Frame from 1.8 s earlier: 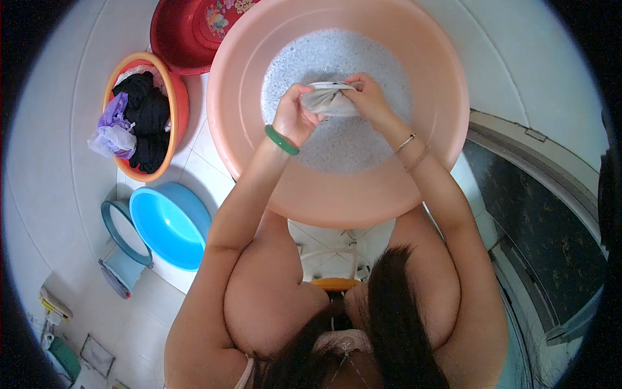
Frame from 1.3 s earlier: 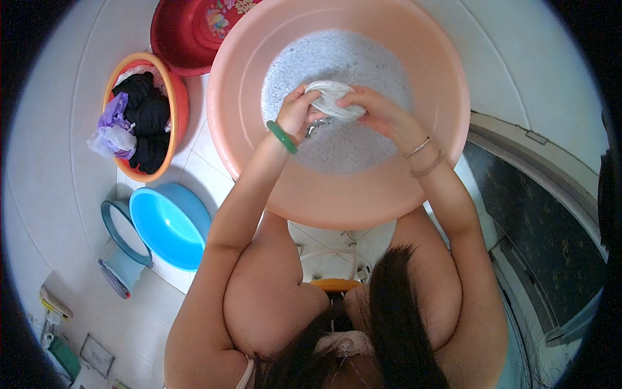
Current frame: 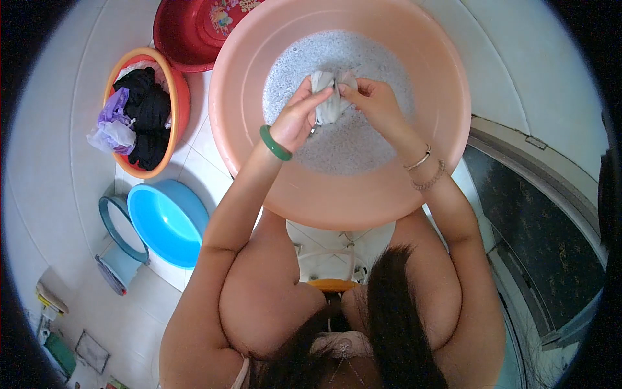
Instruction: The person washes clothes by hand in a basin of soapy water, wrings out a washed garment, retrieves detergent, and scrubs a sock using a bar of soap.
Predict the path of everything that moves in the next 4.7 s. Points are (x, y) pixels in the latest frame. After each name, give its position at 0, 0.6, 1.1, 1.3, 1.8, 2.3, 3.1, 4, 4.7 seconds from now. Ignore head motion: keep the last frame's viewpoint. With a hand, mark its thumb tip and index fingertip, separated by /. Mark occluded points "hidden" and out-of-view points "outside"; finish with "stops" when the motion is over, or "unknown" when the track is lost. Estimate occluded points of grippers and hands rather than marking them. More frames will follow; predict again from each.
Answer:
light grey sock: (330, 95) (305, 75) stops
light grey sock: hidden (304, 129) (325, 121) (326, 120) (345, 104) (340, 109) (337, 112) (321, 108) (330, 86)
left hand: (326, 87)/(328, 75) (292, 90)/(273, 73) (312, 118)/(313, 111) (321, 110)/(321, 109) (329, 95)/(339, 88) (327, 105)/(330, 96) (324, 107)/(324, 92) (309, 92)/(323, 85) (312, 87)/(322, 81)
right hand: (344, 91)/(343, 89) (344, 95)/(339, 84) (352, 104)/(350, 95) (333, 124)/(336, 118) (362, 83)/(348, 81) (350, 96)/(343, 98) (349, 101)/(340, 95) (326, 120)/(328, 103) (365, 76)/(358, 78)

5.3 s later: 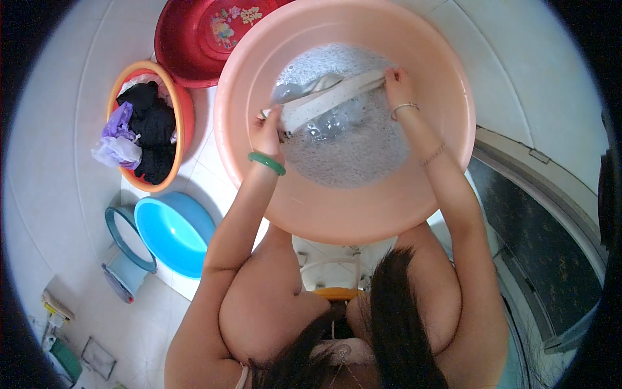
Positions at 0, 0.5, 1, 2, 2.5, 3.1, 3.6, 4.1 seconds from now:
light grey sock: (328, 100) (330, 99) (344, 124) (334, 123) (331, 110) (332, 102) (344, 101) (341, 113)
left hand: (278, 106)/(278, 107) (315, 109)/(306, 89) (334, 94)/(354, 100) (329, 116)/(322, 103) (325, 108)/(317, 112) (334, 104)/(331, 102) (335, 115)/(315, 96) (339, 110)/(340, 96)
right hand: (383, 69)/(384, 72) (348, 89)/(348, 78) (327, 108)/(333, 111) (340, 119)/(345, 109) (352, 98)/(362, 97) (355, 99)/(354, 101) (355, 88)/(352, 89) (353, 100)/(346, 91)

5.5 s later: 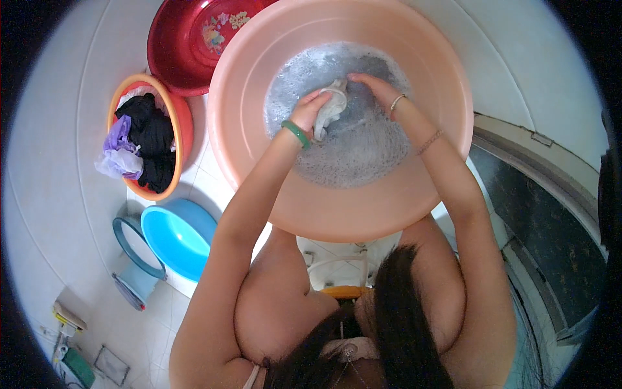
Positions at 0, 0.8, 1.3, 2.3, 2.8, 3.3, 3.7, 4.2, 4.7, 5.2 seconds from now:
light grey sock: (331, 106) (296, 79) (347, 106) (335, 142) (345, 112) (331, 117) (336, 134) (326, 118) (346, 113) hidden
left hand: (330, 93)/(336, 90) (276, 67)/(290, 68) (330, 84)/(342, 85) (316, 99)/(330, 103) (344, 99)/(341, 99) (320, 105)/(327, 105) (333, 101)/(349, 103) (320, 108)/(310, 98) (316, 112)/(336, 104) (338, 95)/(357, 94)
right hand: (355, 75)/(349, 81) (370, 78)/(370, 70) (344, 86)/(353, 70) (309, 107)/(316, 109) (353, 72)/(361, 84) (331, 88)/(340, 89) (319, 98)/(325, 99) (339, 93)/(351, 93) (298, 136)/(306, 136) (307, 124)/(317, 126)

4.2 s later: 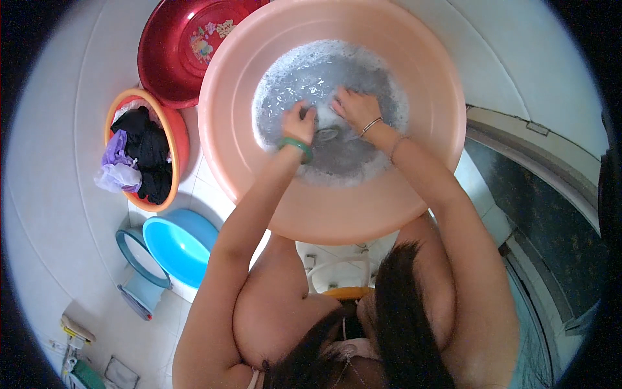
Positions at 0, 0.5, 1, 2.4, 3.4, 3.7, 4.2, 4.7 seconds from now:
light grey sock: (328, 122) (346, 116) hidden (371, 164) (275, 129) (298, 134) (297, 151) (336, 153)
left hand: (321, 112)/(312, 102) (318, 116)/(337, 108) (338, 100)/(356, 97) (374, 162)/(403, 95) (230, 92)/(281, 47) (223, 101)/(297, 46) (222, 132)/(317, 70) (299, 125)/(348, 95)
right hand: (340, 97)/(351, 96) (300, 139)/(308, 139) (308, 128)/(317, 130) (472, 43)/(451, 4) unknown

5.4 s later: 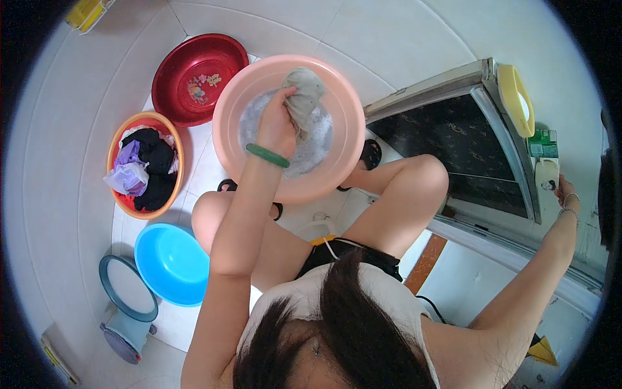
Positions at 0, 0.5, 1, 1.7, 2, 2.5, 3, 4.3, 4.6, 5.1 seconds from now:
light grey sock: (304, 98) (298, 97) (314, 96) (303, 89) (298, 87) (291, 83) (298, 78) (298, 96) (304, 92) (312, 139)
yellow-brown bar of soap: hidden (567, 178) hidden (303, 82) (306, 77) hidden hidden (337, 95) (342, 75) (335, 85)
left hand: (293, 88)/(302, 84) (287, 87)/(297, 82) (292, 77)/(311, 71) (295, 91)/(309, 79) (293, 90)/(300, 75) (285, 87)/(292, 77) (279, 77)/(295, 61) (291, 69)/(297, 71) (289, 68)/(311, 71) (285, 82)/(303, 71)
right hand: (559, 172)/(556, 182) (575, 165)/(574, 170) unknown

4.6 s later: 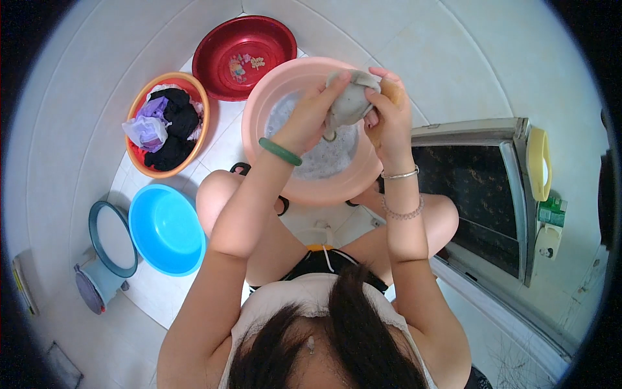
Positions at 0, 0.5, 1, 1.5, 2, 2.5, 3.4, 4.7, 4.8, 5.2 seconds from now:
light grey sock: (351, 100) (343, 147) (328, 154) (336, 85) (358, 102) (342, 156) (340, 112) (359, 98) (354, 99) (351, 98)
yellow-brown bar of soap: (390, 95) (380, 102) (371, 108) (364, 114) (385, 104) (383, 102) (379, 98) (389, 58) (386, 62) (390, 90)
left hand: (344, 74)/(362, 83) (334, 86)/(353, 80) (320, 80)/(342, 73) (312, 58)/(341, 50) (342, 82)/(365, 84) (324, 86)/(347, 76) (337, 82)/(350, 90) (351, 89)/(368, 100) (344, 83)/(368, 95) (344, 81)/(359, 89)
right hand: (369, 88)/(372, 72) (323, 80)/(330, 53) (309, 92)/(312, 65) (364, 78)/(346, 68) (376, 80)/(363, 67) (317, 113)/(320, 82) (363, 96)/(357, 69) (372, 66)/(364, 53) (368, 67)/(362, 53) (371, 84)/(375, 71)

